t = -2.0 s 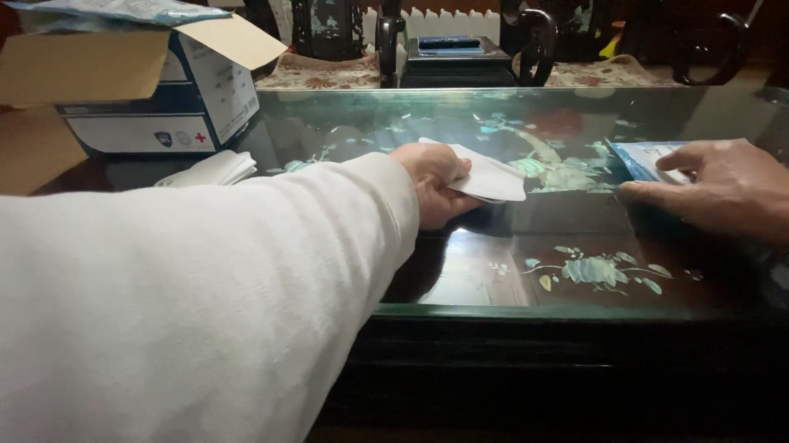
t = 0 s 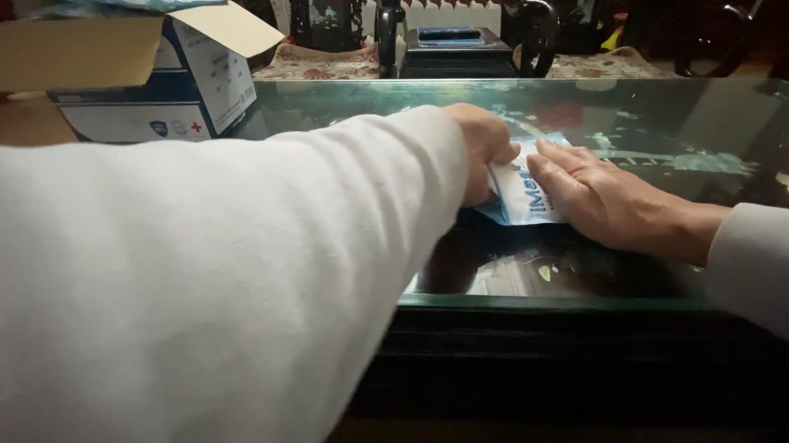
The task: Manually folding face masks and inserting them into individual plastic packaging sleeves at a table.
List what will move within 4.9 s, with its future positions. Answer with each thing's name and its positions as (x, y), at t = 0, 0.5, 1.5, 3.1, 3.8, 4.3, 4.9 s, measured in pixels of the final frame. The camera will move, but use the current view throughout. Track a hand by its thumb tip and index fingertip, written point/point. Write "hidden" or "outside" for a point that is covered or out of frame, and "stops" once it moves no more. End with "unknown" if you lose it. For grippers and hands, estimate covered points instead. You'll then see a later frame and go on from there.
blue and white plastic mask pouch: (536, 185) (542, 180) (697, 167) (702, 143) stops
white face mask: (204, 160) (204, 160) (204, 160) (481, 140) (487, 130) (483, 109) (488, 163)
left hand: (492, 188)/(513, 156) (492, 190)/(486, 192) (435, 162)/(430, 163) (428, 149)/(452, 142) (469, 159)/(470, 168) (461, 155)/(468, 160) (452, 114)/(468, 131)
right hand: (529, 160)/(531, 141) (532, 171)/(535, 146) (702, 163)/(715, 150) (697, 100)/(716, 100) (488, 157)/(492, 149) (491, 150)/(489, 145) (499, 155)/(504, 149)

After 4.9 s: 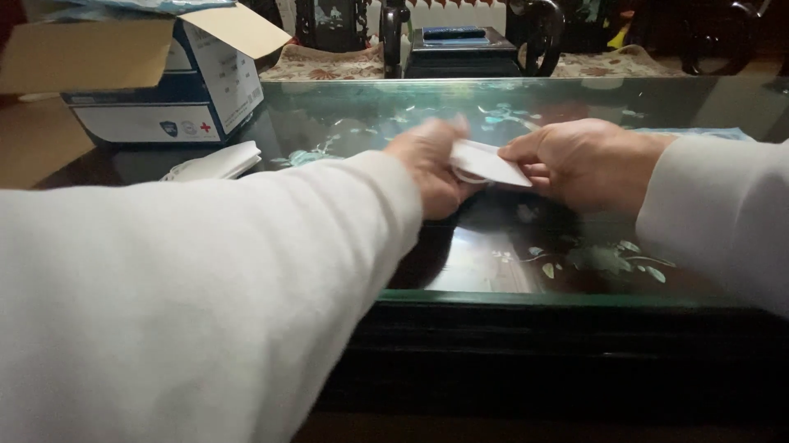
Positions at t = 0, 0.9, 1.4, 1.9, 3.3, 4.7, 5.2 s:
blue and white plastic mask pouch: (693, 135) (657, 156) (559, 150) (522, 188) (529, 190) (699, 166) (699, 165)
white face mask: (488, 164) (503, 164) (525, 172) (490, 169) hidden hidden hidden
white face mask: (216, 161) (216, 161) (216, 161) (216, 161) (216, 161) (212, 161) (199, 145)
left hand: (453, 115)/(469, 132) (486, 150)/(495, 151) (509, 178)/(507, 179) (491, 151)/(514, 154) (454, 170)/(437, 174) (214, 187)/(168, 166) (192, 172)/(158, 150)
right hand: (500, 155)/(505, 150) (652, 158)/(661, 177) (562, 152)/(555, 174) (503, 146)/(513, 176) (528, 174)/(529, 153) (701, 152)/(707, 144) (701, 152)/(706, 147)

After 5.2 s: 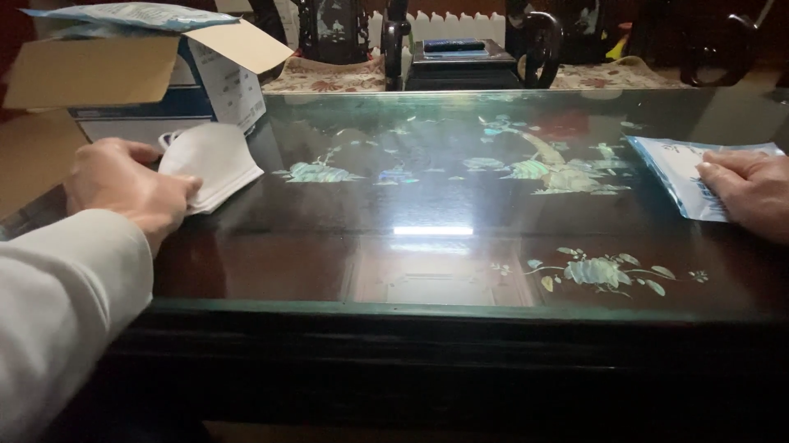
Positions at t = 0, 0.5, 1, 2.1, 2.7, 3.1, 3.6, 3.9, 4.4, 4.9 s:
blue and white plastic mask pouch: (700, 176) (696, 175) (705, 148) (705, 148) (705, 148) (705, 148) (685, 163) (655, 162) (565, 150) (534, 193)
white face mask: (207, 158) (246, 100) (474, 132) (490, 160) (487, 162) (490, 178) (494, 178) (513, 162) (528, 180) (492, 194)
left hand: (199, 183)/(167, 161) (211, 112)/(216, 116) (433, 152)/(441, 150) (478, 174)/(495, 178) (445, 135)/(475, 154) (479, 170)/(490, 167) (479, 169)/(479, 165) (500, 156)/(508, 151) (519, 177)/(509, 177) (500, 206)/(515, 174)
right hand: (701, 163)/(707, 157) (697, 165)/(701, 159) (604, 77)/(595, 97) (495, 163)/(489, 167) (504, 169)/(500, 162) (607, 124)/(619, 129) (657, 171)/(688, 191) (658, 166)/(661, 191) (559, 160)/(554, 186) (541, 149)/(532, 164)

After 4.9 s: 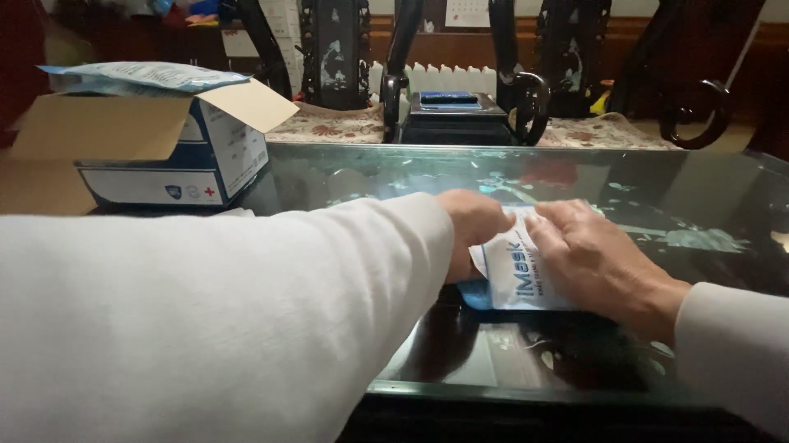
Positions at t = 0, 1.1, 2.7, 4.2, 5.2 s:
blue and white plastic mask pouch: (524, 261) (535, 267) (678, 285) (678, 285) (652, 232)
white face mask: (212, 243) (212, 243) (452, 191) (502, 220) (483, 245)
left hand: (491, 267)/(505, 233) (487, 269)/(482, 273) (411, 187)/(406, 193) (469, 239)/(484, 227) (469, 237)/(483, 236)
right hand: (530, 217)/(521, 227) (523, 244)/(510, 241) (551, 161)/(514, 198) (520, 211)/(488, 232) (643, 238)/(666, 249)

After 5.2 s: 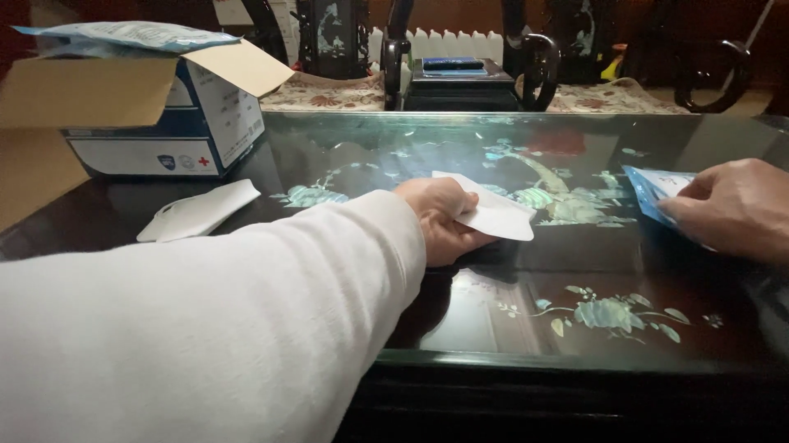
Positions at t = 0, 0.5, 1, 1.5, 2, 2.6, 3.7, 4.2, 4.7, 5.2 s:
blue and white plastic mask pouch: (668, 194) (558, 190) (526, 228) (554, 225) (554, 226) (543, 227) (688, 208) (687, 189) stops
white face mask: (489, 207) (519, 203) (497, 219) hidden hidden hidden hidden hidden hidden hidden
white face mask: (200, 210) (200, 210) (200, 210) (200, 210) (200, 210) (200, 210) (275, 141) (480, 181) (478, 174) (477, 163)
left hand: (475, 201)/(489, 200) (509, 190)/(519, 192) (483, 198)/(506, 182) (529, 213)/(529, 190) (510, 217)/(500, 206) (500, 223)/(474, 219) (251, 153)/(246, 145) (446, 188)/(448, 182) (463, 200)/(465, 200) (467, 207)/(478, 208)
right hand: (657, 203)/(680, 215) (579, 174)/(569, 186) (512, 179)/(525, 205) (553, 192)/(554, 175) (546, 207)/(543, 182) (545, 220)/(534, 206) (696, 200)/(695, 185) (603, 129)/(585, 147) (484, 194)/(487, 194) (483, 195)/(485, 200)

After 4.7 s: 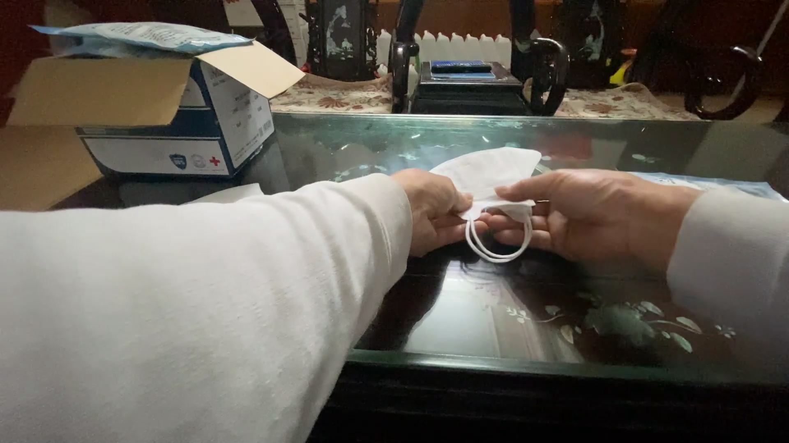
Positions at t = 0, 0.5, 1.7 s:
white face mask: (488, 178) (487, 167) (492, 209)
right hand: (493, 197)/(495, 198) (493, 199)/(494, 204) (649, 175)/(677, 178)

